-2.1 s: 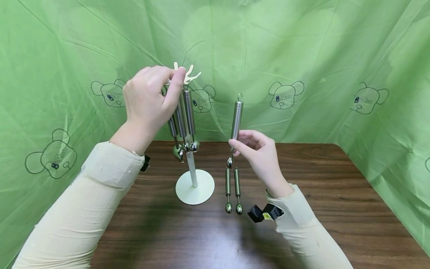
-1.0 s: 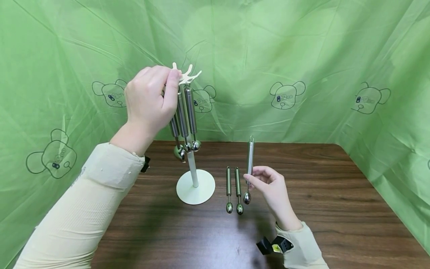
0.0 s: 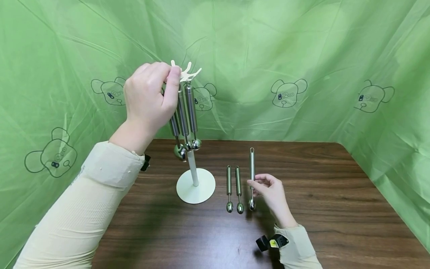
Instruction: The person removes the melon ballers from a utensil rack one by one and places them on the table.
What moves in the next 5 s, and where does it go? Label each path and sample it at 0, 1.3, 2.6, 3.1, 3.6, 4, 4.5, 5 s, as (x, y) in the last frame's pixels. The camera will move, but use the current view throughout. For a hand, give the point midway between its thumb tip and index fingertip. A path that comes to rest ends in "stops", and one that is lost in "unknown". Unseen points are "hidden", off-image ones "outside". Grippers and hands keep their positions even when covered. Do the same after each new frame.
steel melon baller with oval scoop: (253, 179) (251, 187) (248, 186) stops
left hand: (172, 75) (174, 73) (175, 73) (175, 73) (176, 73) (177, 74) (179, 75) (183, 76)
right hand: (251, 181) (251, 189) (248, 190) (247, 190) (247, 190) (247, 189) (249, 181) (241, 166)

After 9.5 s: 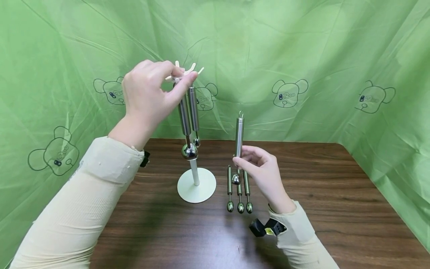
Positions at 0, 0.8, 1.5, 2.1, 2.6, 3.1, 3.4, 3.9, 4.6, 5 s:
steel melon baller with round scoop: (239, 148) (251, 160) (257, 166) (259, 172) (261, 173) (262, 174) (262, 176) (262, 181) (260, 186) (258, 188)
right hand: (236, 155) (249, 167) (255, 173) (258, 177) (259, 178) (261, 178) (262, 179) (261, 183) (259, 188) (258, 191)

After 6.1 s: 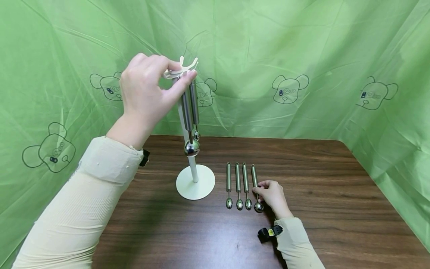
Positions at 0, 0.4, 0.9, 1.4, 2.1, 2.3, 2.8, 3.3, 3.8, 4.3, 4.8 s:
right hand: (255, 189) (255, 188) (255, 187) (257, 185) (257, 175) (253, 171) (242, 157) (233, 139) (226, 130) (218, 125) (207, 119)

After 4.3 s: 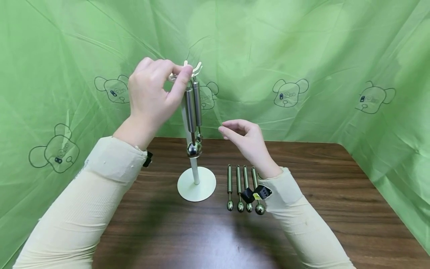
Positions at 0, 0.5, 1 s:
right hand: (220, 127) (210, 121) (198, 119)

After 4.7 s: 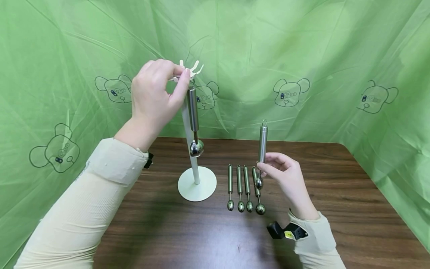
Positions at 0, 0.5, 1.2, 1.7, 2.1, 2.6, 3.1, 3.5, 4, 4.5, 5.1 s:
steel melon baller with oval scoop: (262, 154) (271, 163) (273, 170) (269, 174) (268, 178) (268, 182) (267, 185) (267, 187) stops
right hand: (260, 162) (268, 170) (272, 174) (270, 177) (269, 180) (268, 184) (267, 188) stops

